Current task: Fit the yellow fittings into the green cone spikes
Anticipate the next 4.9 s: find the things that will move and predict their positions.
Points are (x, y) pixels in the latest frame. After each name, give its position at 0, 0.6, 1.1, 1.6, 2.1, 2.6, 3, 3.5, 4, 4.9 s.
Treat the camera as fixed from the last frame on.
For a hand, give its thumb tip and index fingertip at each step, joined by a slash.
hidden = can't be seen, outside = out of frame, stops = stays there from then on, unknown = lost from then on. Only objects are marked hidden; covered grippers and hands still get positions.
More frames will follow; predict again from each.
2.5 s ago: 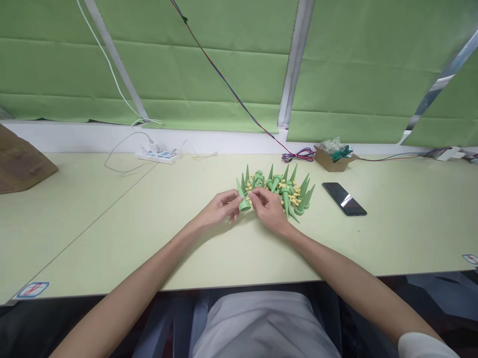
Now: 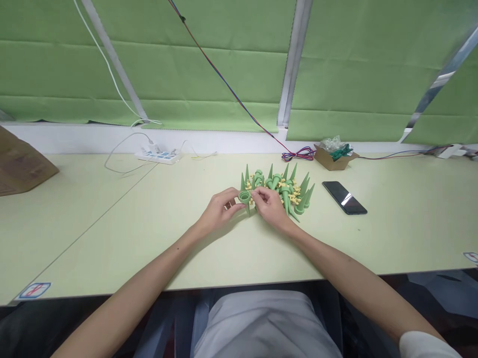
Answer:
left hand: (246, 204)/(243, 206) (247, 198)/(241, 199) (245, 192)/(246, 208) (247, 202)/(238, 214) (244, 205)/(245, 207) (245, 198)/(241, 203) (246, 193)/(247, 212) (250, 206)/(240, 211) (246, 204)/(246, 203) (247, 199)/(243, 211)

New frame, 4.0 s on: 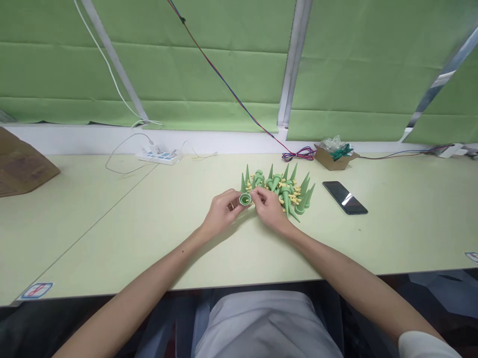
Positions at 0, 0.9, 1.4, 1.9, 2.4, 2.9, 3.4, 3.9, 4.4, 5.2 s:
green cone spike: (245, 200) (246, 204) (244, 197) (245, 198) (244, 198) (244, 198) (242, 197) (242, 200) (242, 201) (237, 214)
small yellow fitting: hidden hidden (249, 197) (250, 199) (247, 201) (248, 200) (245, 201) (243, 204) (243, 204) (244, 214)
left hand: (246, 204)/(247, 203) (247, 199)/(243, 211) (248, 203)/(238, 213) (247, 206)/(242, 212) (249, 204)/(239, 215) (248, 203)/(237, 215) (247, 195)/(241, 210) (246, 193)/(244, 213) (246, 193)/(243, 211) (242, 203)/(239, 201)
right hand: (250, 192)/(253, 203) (250, 194)/(253, 204) (249, 194)/(253, 203) (250, 195)/(254, 205) (249, 197)/(251, 206) (248, 196)/(252, 206) (240, 203)/(250, 207) (237, 208)/(249, 212) (236, 207)/(248, 212) (251, 198)/(245, 199)

